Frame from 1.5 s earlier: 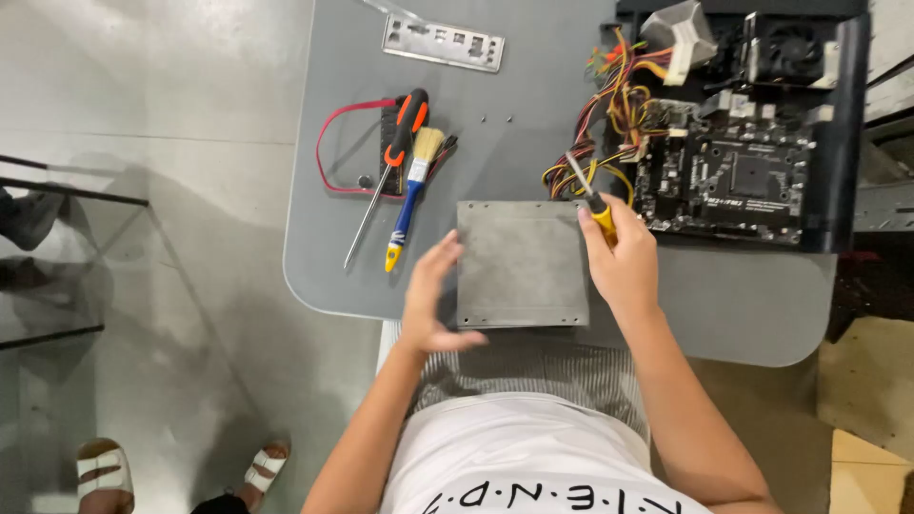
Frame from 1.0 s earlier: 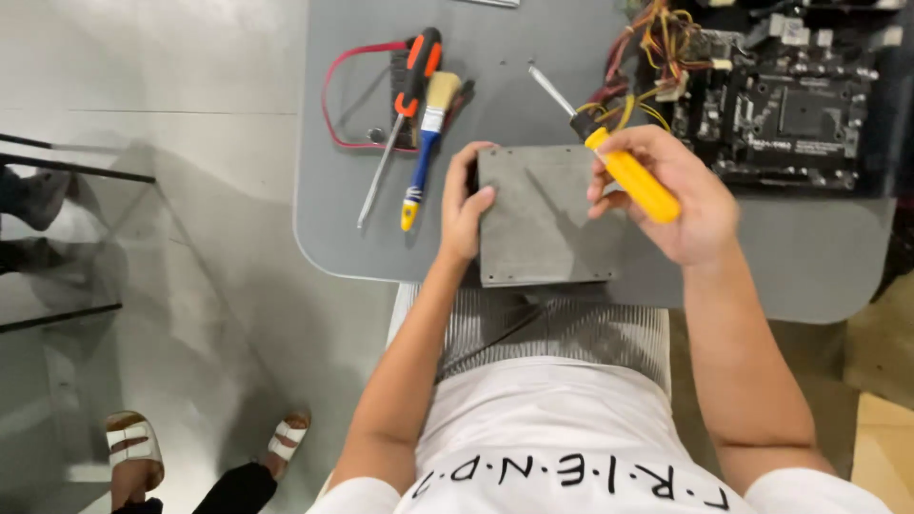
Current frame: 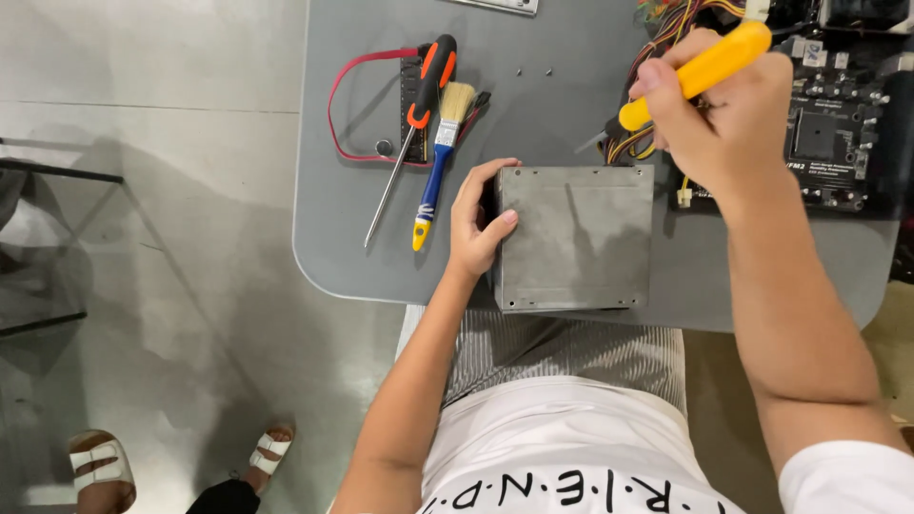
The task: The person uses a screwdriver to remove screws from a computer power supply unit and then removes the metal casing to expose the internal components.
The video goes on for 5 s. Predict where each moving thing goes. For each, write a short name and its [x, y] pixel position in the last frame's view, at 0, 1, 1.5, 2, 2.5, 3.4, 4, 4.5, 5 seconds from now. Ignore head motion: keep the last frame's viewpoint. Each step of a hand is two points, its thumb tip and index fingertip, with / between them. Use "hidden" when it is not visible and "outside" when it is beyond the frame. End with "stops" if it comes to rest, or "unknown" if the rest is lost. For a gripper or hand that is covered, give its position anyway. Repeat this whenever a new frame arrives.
yellow-handled screwdriver: [664, 97] [586, 128] [560, 133] [588, 167] [568, 120] [565, 115] [574, 115] [580, 114] [554, 137]
left hand: [513, 211]/[513, 166] [513, 214]/[511, 170] [536, 179]/[540, 144] [552, 199]/[536, 147] [522, 173]/[525, 132] [546, 151]/[563, 123] [532, 189]/[525, 160] [544, 192]/[526, 130] [577, 143]/[524, 150]
right hand: [650, 64]/[641, 104] [570, 108]/[579, 154] [533, 168]/[549, 164] [618, 100]/[564, 127] [575, 66]/[515, 107] [575, 108]/[583, 53] [548, 120]/[576, 68] [594, 119]/[619, 57] [581, 173]/[560, 99]

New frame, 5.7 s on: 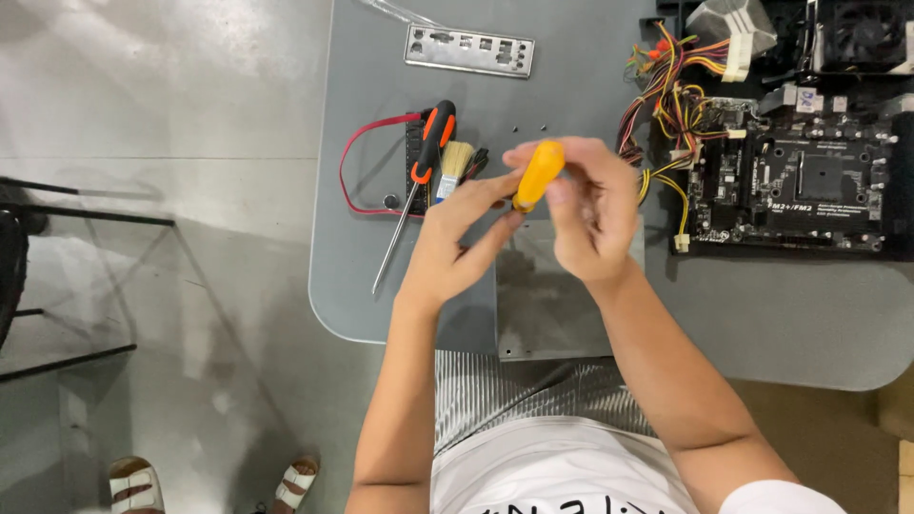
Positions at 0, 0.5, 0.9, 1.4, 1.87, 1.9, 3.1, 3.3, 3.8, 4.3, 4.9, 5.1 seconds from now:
yellow-handled screwdriver: [534, 183] [557, 201] [525, 192] [560, 180] [585, 169] [585, 168] [526, 88] stops
black and orange screwdriver: [416, 187] [416, 187] [416, 187] [416, 187] [416, 187] [416, 187] [421, 185] [417, 185] [550, 178] [569, 178] [562, 183] [566, 195]
left hand: [520, 214]/[531, 181] [539, 225]/[546, 201] [526, 223]/[523, 196] [524, 260]/[509, 211] [509, 225]/[505, 225] [510, 224]/[505, 224] [428, 224]/[415, 210] [415, 226]/[398, 207] [509, 236]/[514, 192] [504, 234]/[517, 221] stops
right hand: [555, 190]/[554, 151] [531, 206]/[569, 143] [537, 195]/[540, 153] [574, 170]/[623, 119] [626, 142]/[675, 119] [627, 141]/[677, 119] [555, 123]/[576, 98] [555, 124]/[579, 98] [626, 54]/[606, 49] [603, 83]/[614, 65] [579, 107]/[607, 92] [587, 215]/[622, 101]

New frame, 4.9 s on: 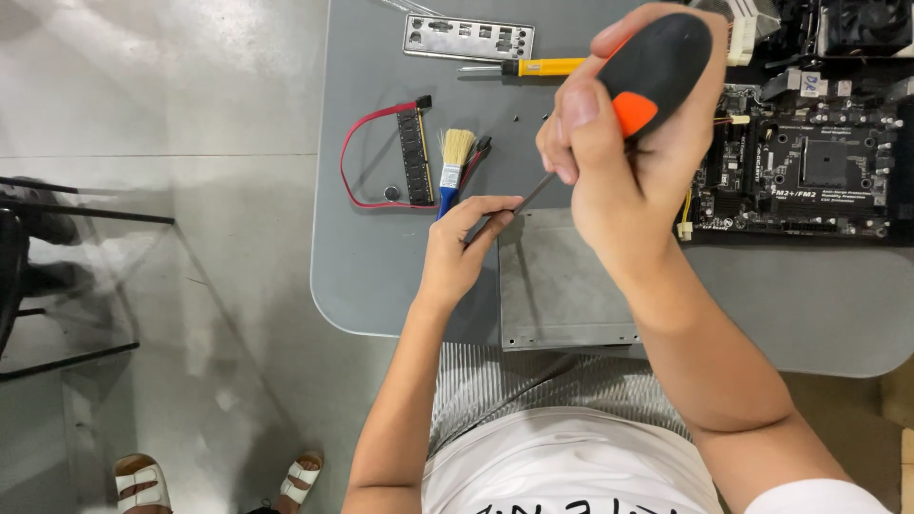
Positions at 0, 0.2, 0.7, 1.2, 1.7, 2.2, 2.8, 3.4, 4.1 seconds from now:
black and orange screwdriver: [564, 163] [571, 158] [553, 165] [536, 165] [518, 176] [514, 168] [546, 177] [561, 177] [557, 174]
left hand: [504, 215]/[519, 204] [505, 219]/[518, 207] [549, 191]/[513, 202] [510, 217]/[509, 147] [526, 233]/[519, 214] [519, 231]/[518, 210] [543, 196]/[551, 190] [538, 196]/[549, 178] [546, 195]/[543, 177]
right hand: [583, 75]/[611, 60] [592, 180]/[628, 63] [591, 82]/[579, 57] [576, 64]/[539, 42] [658, 112]/[585, 71] [549, 112]/outside [607, 133]/[615, 44] [665, 133]/[648, 42] [621, 138]/[599, 75]

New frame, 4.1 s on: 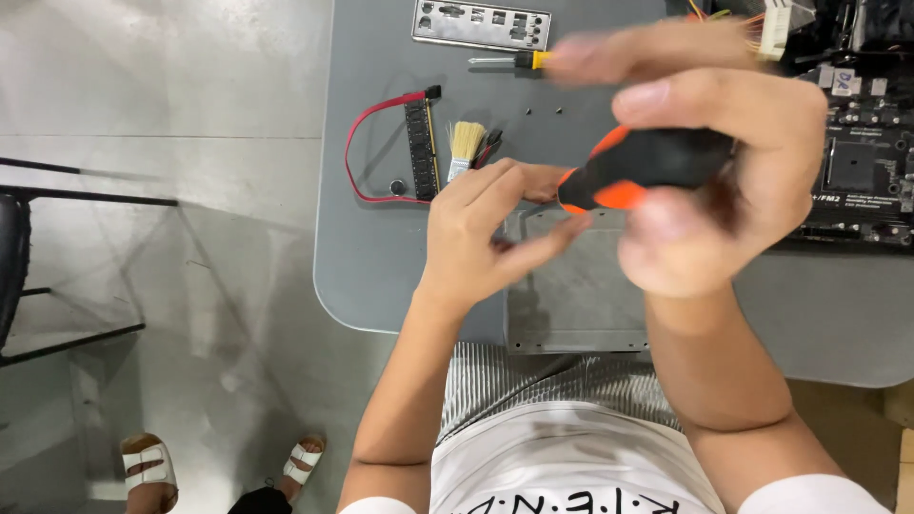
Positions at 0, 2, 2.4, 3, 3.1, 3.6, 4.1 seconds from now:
black and orange screwdriver: [574, 193] hidden [670, 239] [476, 201] [477, 202] [497, 177] [497, 177]
left hand: [559, 207]/[557, 188] [474, 243]/[493, 249] [557, 296]/[535, 250] [466, 267]/[462, 240] [468, 267]/[462, 240] [468, 263]/[470, 220] [529, 282]/[507, 217]

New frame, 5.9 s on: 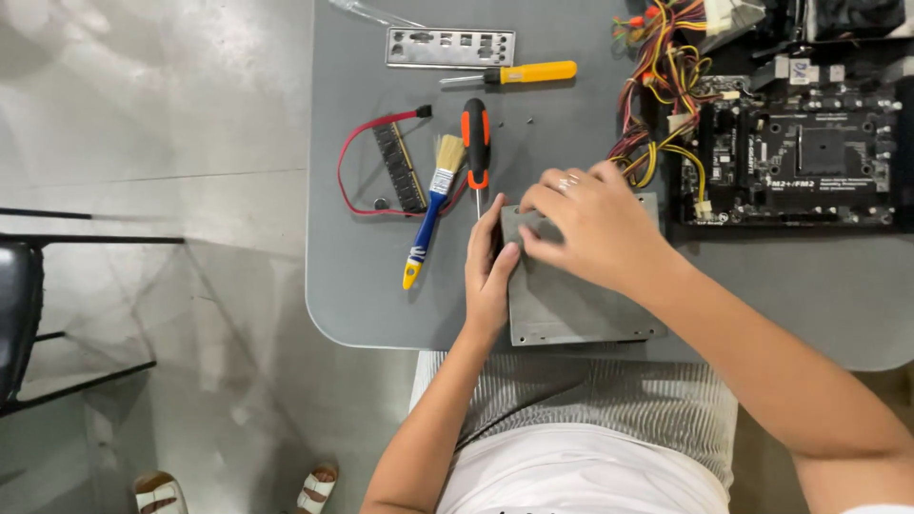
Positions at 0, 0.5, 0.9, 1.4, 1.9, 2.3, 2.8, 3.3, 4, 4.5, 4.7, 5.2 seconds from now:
left hand: [515, 244]/[498, 200] [520, 253]/[506, 205] [519, 248]/[509, 209] [508, 222]/[511, 213] [511, 209]/[523, 214] [514, 220]/[526, 208] [516, 224]/[514, 206] [522, 198]/[524, 205] [525, 246]/[514, 210] [513, 215]/[513, 216] [519, 211]/[523, 220] [513, 212]/[512, 203]
right hand: [517, 236]/[533, 212] [513, 210]/[523, 221] [506, 213]/[519, 216] [558, 222]/[577, 195] [621, 368]/[648, 270] [620, 355]/[638, 273] [621, 353]/[639, 271] [621, 352]/[641, 273] [626, 356]/[641, 275] [617, 350]/[641, 272] stops

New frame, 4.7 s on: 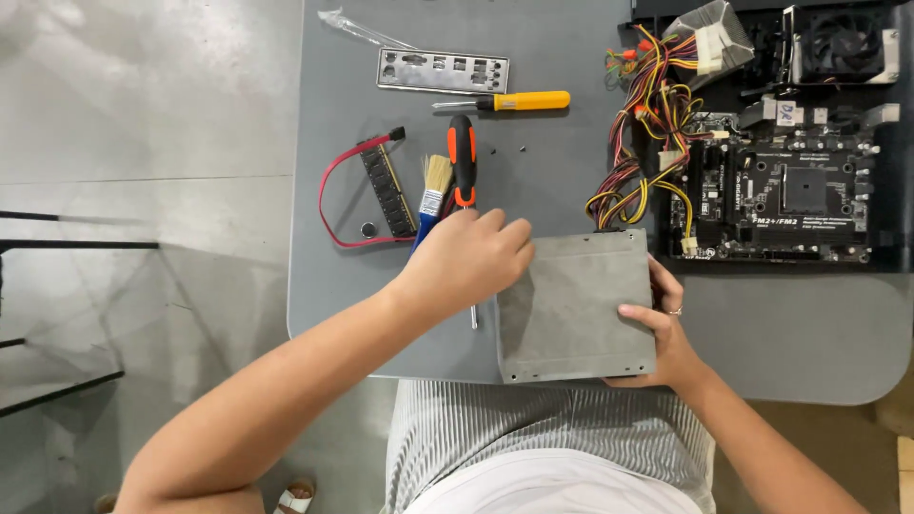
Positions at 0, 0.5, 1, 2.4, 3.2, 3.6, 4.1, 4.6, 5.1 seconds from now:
left hand: [501, 246]/[505, 256] [495, 244]/[494, 236] [504, 251]/[503, 236] [507, 281]/[491, 236] [488, 261]/[494, 251] [506, 234]/[512, 242] [512, 242]/[511, 232] [504, 243]/[504, 256] [503, 247]/[502, 240]
right hand: [595, 382]/[620, 306] [598, 384]/[622, 306] [601, 387]/[621, 308] [501, 254]/[490, 220] [572, 299]/[571, 296] [522, 425]/[520, 343] [523, 417]/[521, 338] [524, 411]/[524, 338] [531, 379]/[524, 340]

